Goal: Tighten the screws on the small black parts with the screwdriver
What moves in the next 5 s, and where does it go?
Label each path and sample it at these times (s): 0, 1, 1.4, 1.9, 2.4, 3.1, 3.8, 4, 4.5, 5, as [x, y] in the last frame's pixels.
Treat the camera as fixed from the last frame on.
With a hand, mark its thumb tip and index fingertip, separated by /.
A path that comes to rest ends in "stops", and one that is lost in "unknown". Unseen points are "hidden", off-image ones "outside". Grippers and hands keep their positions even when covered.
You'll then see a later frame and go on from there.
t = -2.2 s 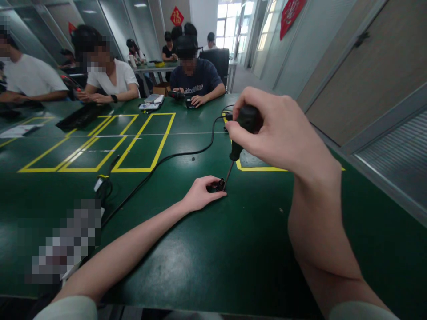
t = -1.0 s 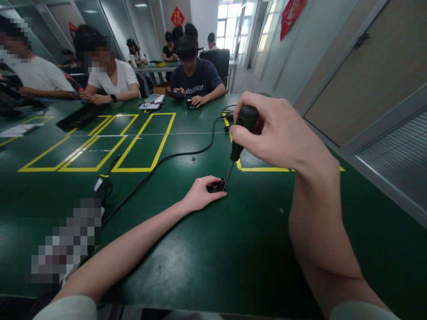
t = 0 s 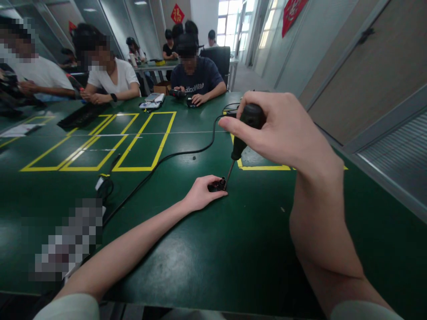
dark green screwdriver: [238, 147] [238, 145] [238, 145] [240, 144] [241, 146] [238, 146] [252, 144] [251, 142] [239, 147] [236, 148]
left hand: [227, 194]/[225, 185] [227, 190]/[225, 181] [227, 189]/[225, 181] [227, 189]/[225, 182] [227, 189]/[225, 182] [227, 190]/[225, 181] [230, 193]/[221, 185] [232, 203]/[223, 178] [227, 196]/[227, 188] [227, 196]/[228, 188]
right hand: [223, 124]/[237, 129] [231, 129]/[237, 124] [231, 127]/[239, 122] [236, 127]/[239, 121] [233, 128]/[239, 123] [231, 135]/[237, 124] [237, 110]/[243, 122] [241, 109]/[252, 123] [230, 118]/[245, 125] [228, 121]/[241, 128]

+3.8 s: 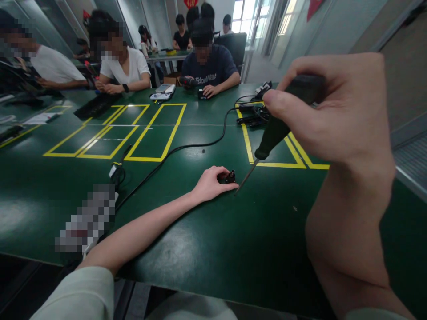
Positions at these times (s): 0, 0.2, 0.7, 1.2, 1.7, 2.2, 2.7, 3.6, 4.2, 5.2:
dark green screwdriver: [273, 135] [272, 132] [257, 138] [253, 140] [253, 140] [253, 140] [253, 143] [255, 143] [256, 141] [253, 142]
left hand: [239, 188]/[230, 179] [241, 198]/[232, 173] [236, 191]/[237, 183] stops
right hand: [259, 96]/[265, 111] [264, 95]/[275, 111] [250, 106]/[266, 114] [247, 110]/[260, 118] [248, 109]/[261, 117] [250, 109]/[262, 116] [246, 115]/[251, 118] [243, 120]/[258, 119] [253, 125]/[254, 118] [237, 119]/[259, 120]

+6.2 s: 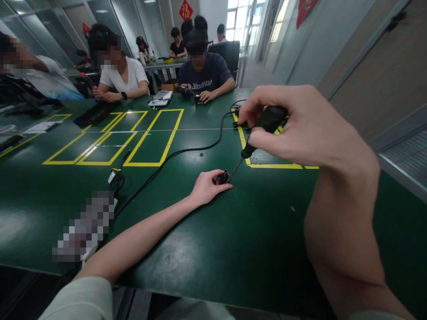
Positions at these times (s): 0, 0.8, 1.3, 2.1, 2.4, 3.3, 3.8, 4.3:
dark green screwdriver: [252, 146] [245, 140] [246, 138] [247, 137] [247, 137] [241, 140] [262, 131] [239, 141]
right hand: [250, 132]/[245, 125] [236, 128]/[239, 115] [233, 114]/[246, 119] [229, 112]/[247, 115] [238, 105]/[247, 111] [237, 124]/[239, 120] [242, 96]/[264, 117] [221, 121]/[247, 131]

